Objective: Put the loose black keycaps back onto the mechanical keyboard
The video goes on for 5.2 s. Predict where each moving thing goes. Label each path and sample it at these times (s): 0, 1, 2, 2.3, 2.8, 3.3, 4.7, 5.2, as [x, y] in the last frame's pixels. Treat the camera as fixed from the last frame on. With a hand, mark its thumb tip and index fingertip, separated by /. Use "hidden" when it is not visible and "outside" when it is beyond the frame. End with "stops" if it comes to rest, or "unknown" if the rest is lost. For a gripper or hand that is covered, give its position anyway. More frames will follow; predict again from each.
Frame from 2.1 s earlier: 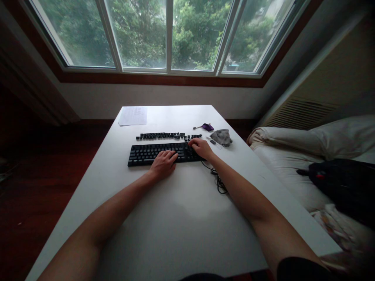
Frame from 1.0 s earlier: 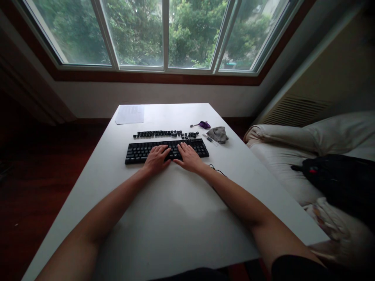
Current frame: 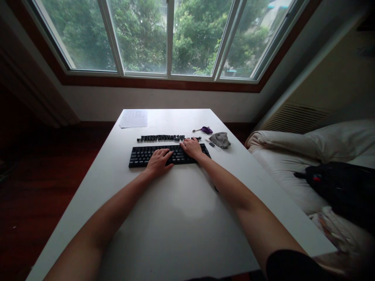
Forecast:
black keycap: [182, 142] [190, 146] [188, 151] [188, 152] [190, 150] [189, 147] [189, 148] hidden
right hand: [180, 143]/[182, 145] [193, 145]/[188, 145] [190, 157]/[187, 153] [190, 157]/[187, 152] [192, 152]/[189, 151] [190, 150]/[189, 148] [191, 152]/[190, 150] [189, 144]/[189, 146]

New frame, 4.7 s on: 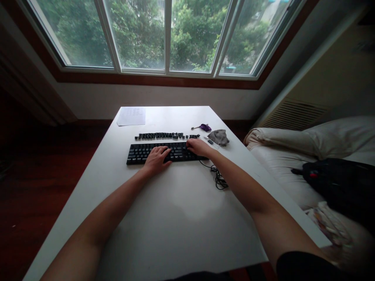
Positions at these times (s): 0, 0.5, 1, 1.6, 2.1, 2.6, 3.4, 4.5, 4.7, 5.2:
black keycap: hidden hidden hidden hidden [188, 138] [185, 142] [188, 146] [191, 147] stops
right hand: [189, 149]/[188, 147] [188, 142]/[187, 143] [188, 142]/[186, 143] [189, 142]/[187, 141] [188, 140]/[189, 139] [186, 142]/[185, 140] [187, 147]/[188, 145] [193, 150]/[191, 148] stops

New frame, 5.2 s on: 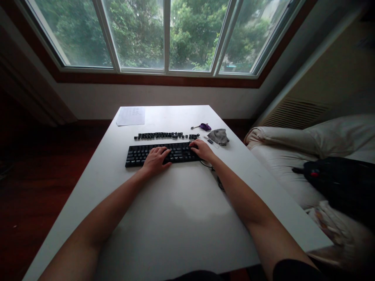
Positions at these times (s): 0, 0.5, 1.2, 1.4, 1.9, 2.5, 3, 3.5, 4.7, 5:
right hand: [192, 148]/[190, 147] [192, 149]/[189, 147] [193, 149]/[191, 147] [193, 149]/[191, 147] [193, 149]/[190, 148] [192, 148]/[189, 148] [192, 149]/[190, 149] [195, 138]/[194, 139] [191, 139]/[190, 137] [191, 137]/[190, 136]

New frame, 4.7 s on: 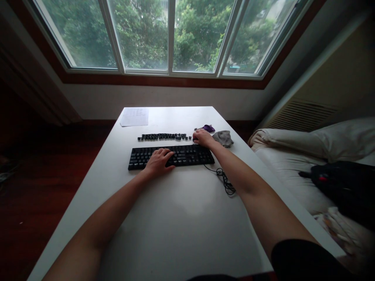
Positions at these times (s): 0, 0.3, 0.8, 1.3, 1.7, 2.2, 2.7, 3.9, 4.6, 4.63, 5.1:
black keycap: [195, 138] [194, 138] [198, 146] [198, 146] [197, 146] [197, 146] hidden hidden hidden hidden hidden
right hand: [195, 141]/[194, 139] [195, 139]/[194, 137] [200, 148]/[198, 147] [201, 149]/[199, 149] [200, 149]/[198, 149] [200, 150]/[198, 150] [194, 138]/[200, 143] [198, 141]/[197, 137] [198, 141]/[197, 138] [198, 141]/[197, 138] [202, 144]/[200, 143]

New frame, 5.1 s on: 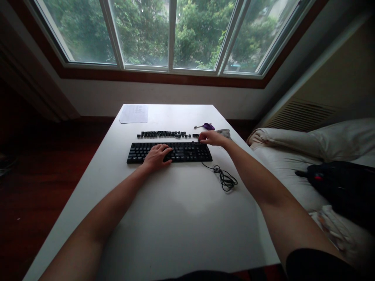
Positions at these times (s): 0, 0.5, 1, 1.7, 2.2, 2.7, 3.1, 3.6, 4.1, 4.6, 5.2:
black keycap: hidden hidden hidden hidden [199, 135] [199, 135] [204, 137] [201, 141] stops
right hand: [202, 142]/[200, 141] [203, 147]/[201, 147] [201, 146]/[199, 144] [195, 134]/[199, 139] [200, 136]/[201, 135] [200, 136]/[201, 135] [204, 137]/[204, 137] [203, 143]/[201, 143] [202, 143]/[201, 143] [203, 146]/[201, 144] [206, 146]/[202, 144]

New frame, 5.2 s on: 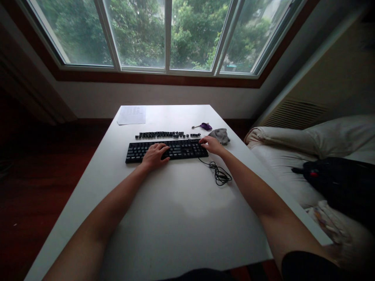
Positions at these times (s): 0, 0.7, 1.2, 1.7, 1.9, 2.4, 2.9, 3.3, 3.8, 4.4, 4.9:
black keycap: hidden hidden hidden [200, 134] [200, 134] [201, 136] [201, 139] stops
right hand: [203, 145]/[200, 144] [202, 136]/[202, 139] unknown

